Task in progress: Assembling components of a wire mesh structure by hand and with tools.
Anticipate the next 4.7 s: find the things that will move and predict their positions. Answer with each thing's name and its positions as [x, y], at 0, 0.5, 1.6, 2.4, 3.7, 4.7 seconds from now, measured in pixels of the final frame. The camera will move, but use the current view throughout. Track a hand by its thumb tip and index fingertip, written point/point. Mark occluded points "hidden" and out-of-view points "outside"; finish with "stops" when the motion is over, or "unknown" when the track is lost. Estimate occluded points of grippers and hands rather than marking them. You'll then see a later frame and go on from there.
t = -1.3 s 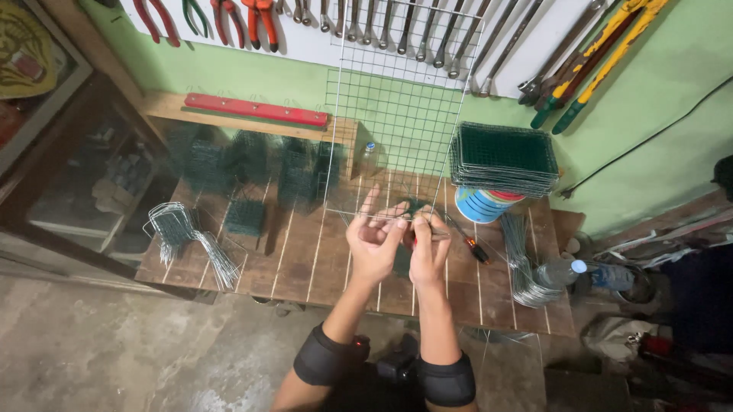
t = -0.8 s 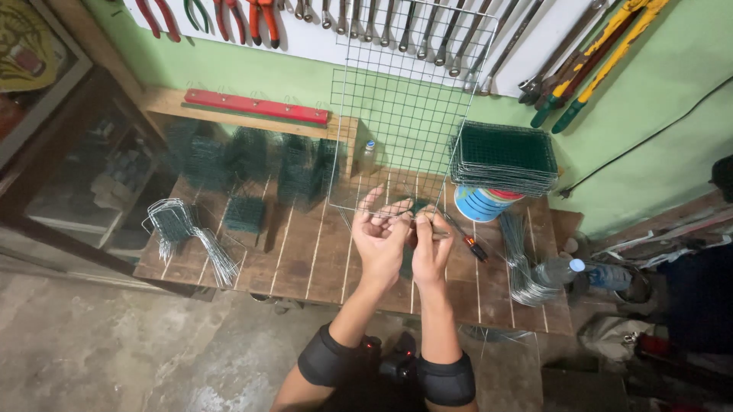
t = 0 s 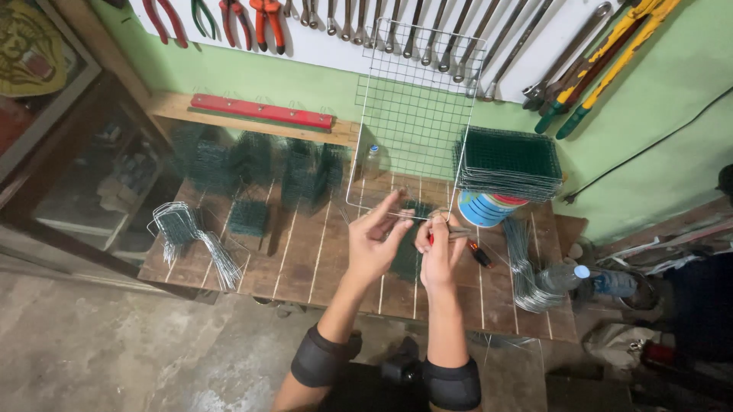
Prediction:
wire mesh panel with metal frame: [416, 124] [412, 117] [428, 111] [438, 111] [375, 102] [364, 107]
small red-handled pliers: [447, 236] [443, 235] [445, 241] [450, 244] [414, 223] [406, 224]
left hand: [407, 224]/[396, 190] [402, 222]/[385, 188] [408, 224]/[387, 188] [411, 224]/[391, 183] [396, 214]/[376, 182] [394, 215]/[375, 188]
right hand: [437, 217]/[432, 220] [432, 217]/[426, 222] [434, 222]/[428, 231] [440, 221]/[431, 231] [411, 221]/[408, 218] [403, 219]/[393, 218]

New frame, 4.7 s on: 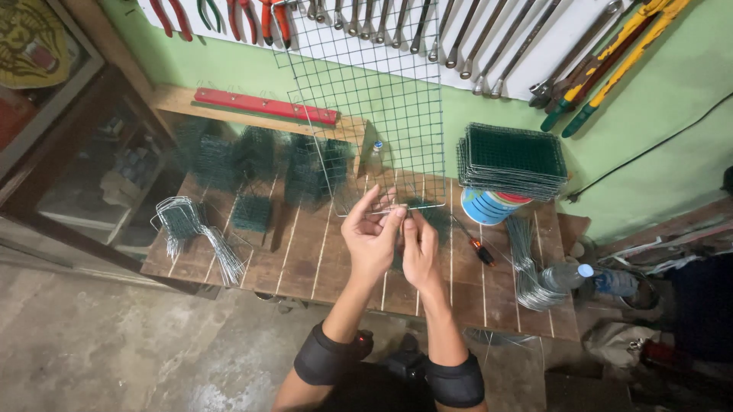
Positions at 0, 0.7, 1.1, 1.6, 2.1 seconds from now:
wire mesh panel with metal frame: [369, 103] [380, 111] [369, 104] [380, 98] [387, 110]
small red-handled pliers: [410, 222] hidden hidden hidden [436, 218]
right hand: [407, 217]/[397, 216] [404, 215]/[389, 236] [404, 219]/[386, 224] [402, 219]/[391, 222] [427, 211]/[417, 202]

